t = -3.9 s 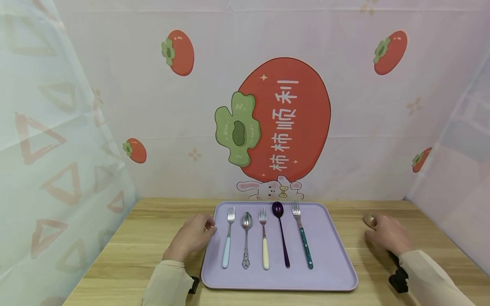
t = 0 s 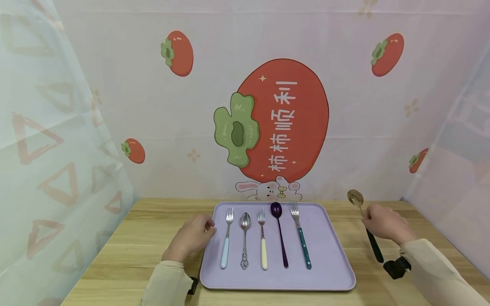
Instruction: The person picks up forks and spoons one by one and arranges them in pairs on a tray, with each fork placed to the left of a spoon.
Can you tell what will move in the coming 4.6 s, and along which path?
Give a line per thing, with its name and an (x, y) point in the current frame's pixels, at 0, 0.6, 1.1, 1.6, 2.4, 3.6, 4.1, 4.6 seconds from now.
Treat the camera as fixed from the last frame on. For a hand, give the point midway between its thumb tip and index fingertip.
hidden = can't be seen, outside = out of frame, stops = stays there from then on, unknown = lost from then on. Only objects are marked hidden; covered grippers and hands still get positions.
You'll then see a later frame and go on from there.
gold spoon with dark green handle: (367, 225) (348, 222) (333, 227) (324, 229) (321, 232) (318, 236) stops
right hand: (367, 223) (346, 221) (330, 225) (319, 228) (316, 232) stops

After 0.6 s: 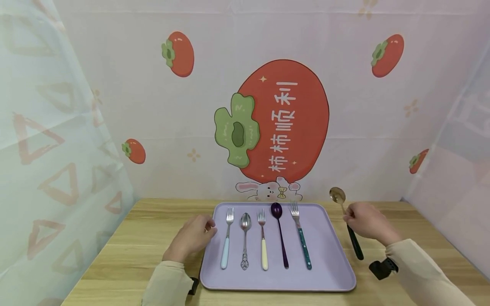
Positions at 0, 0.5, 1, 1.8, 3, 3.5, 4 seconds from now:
gold spoon with dark green handle: (348, 223) (333, 227) (324, 229) (321, 233) (318, 236) stops
right hand: (346, 221) (330, 226) (320, 228) (317, 232) stops

